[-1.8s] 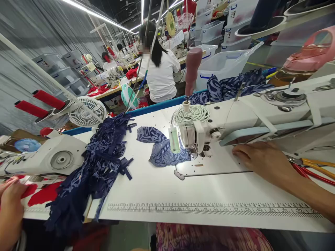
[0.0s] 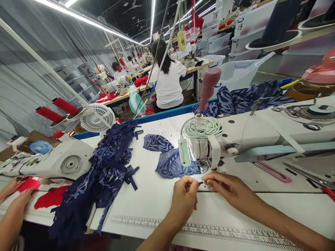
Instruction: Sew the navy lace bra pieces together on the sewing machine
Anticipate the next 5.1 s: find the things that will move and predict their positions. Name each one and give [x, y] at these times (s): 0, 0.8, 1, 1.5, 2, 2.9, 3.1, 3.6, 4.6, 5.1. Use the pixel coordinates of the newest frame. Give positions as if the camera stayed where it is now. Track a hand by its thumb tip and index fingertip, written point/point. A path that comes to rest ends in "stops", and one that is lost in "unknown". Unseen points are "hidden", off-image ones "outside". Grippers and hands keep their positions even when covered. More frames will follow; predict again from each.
left hand: [200, 180]/[197, 188] [192, 174]/[195, 181] [192, 170]/[195, 175] [191, 171]/[195, 173] [191, 170]/[195, 169] [187, 176]/[198, 171] [185, 176]/[198, 170] [188, 175]/[198, 174] [188, 170]/[197, 164] [187, 171]/[199, 163]
right hand: [207, 180]/[203, 183] [217, 175]/[203, 172] [221, 176]/[202, 173] [219, 177]/[203, 172] [217, 176]/[203, 170] unknown

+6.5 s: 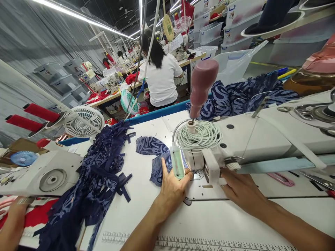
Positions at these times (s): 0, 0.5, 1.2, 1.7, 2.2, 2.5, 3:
navy lace bra cup piece: [163, 168] [163, 169] [162, 169] [160, 184] [153, 211] [157, 215] [170, 231]
left hand: [178, 180]/[192, 176] [178, 179]/[194, 172] [182, 178]/[191, 175] [166, 187]/[174, 188] [156, 213]/[164, 215] [158, 214]/[162, 210] [169, 220]/[171, 222]
right hand: [225, 177]/[216, 178] [227, 179]/[219, 183] [224, 176]/[215, 176] [222, 178]/[206, 182] [169, 216]/[163, 211] [164, 216]/[171, 218] [177, 213]/[182, 219]

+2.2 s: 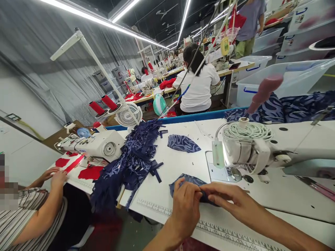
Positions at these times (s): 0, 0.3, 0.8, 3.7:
navy lace bra cup piece: [191, 188] [194, 192] [205, 207] [188, 221]
navy lace bra cup piece: [183, 144] [183, 144] [183, 144] [212, 202]
left hand: [194, 190]/[201, 195] [194, 192]/[199, 190] [205, 199]/[208, 201] [200, 203]/[203, 206]
right hand: [208, 194]/[199, 191] [203, 193]/[206, 199] [214, 195]/[217, 203] [221, 187]/[215, 176]

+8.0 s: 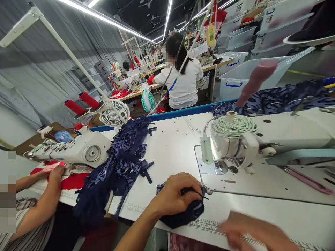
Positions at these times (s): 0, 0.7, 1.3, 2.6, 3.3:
navy lace bra cup piece: [182, 208] [202, 222] [204, 224] [207, 204] [209, 203]
navy lace bra cup piece: [193, 209] [214, 222] [217, 223] [218, 199] [218, 200]
left hand: [203, 194]/[203, 198] [222, 197]/[219, 198] [222, 200]/[217, 200] [212, 176]/[213, 178] [212, 170]/[209, 171]

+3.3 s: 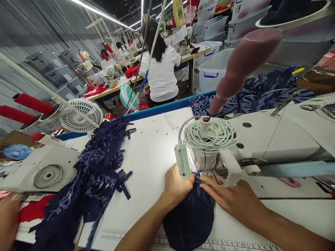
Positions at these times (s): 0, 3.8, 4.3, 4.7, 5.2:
navy lace bra cup piece: [189, 215] hidden [186, 204] outside outside
navy lace bra cup piece: [199, 209] hidden [197, 198] [196, 241] outside
right hand: [209, 185]/[202, 181] [231, 178]/[221, 181] [220, 175]/[222, 188] [207, 194]/[198, 189] [206, 242]/[208, 240]

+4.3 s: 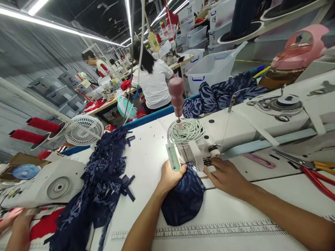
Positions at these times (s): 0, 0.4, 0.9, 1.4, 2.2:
navy lace bra cup piece: [184, 197] [182, 235] [198, 243] [209, 232] outside
navy lace bra cup piece: [193, 190] [191, 223] [204, 239] [213, 232] [226, 233]
left hand: [185, 167]/[181, 167] [179, 194]/[178, 198] [181, 204]/[188, 207] [177, 208]/[191, 194] [205, 218]/[200, 205]
right hand: [208, 166]/[212, 178] [197, 183]/[191, 180] [195, 218]/[197, 218] [198, 211]/[203, 215] [220, 206]/[206, 189]

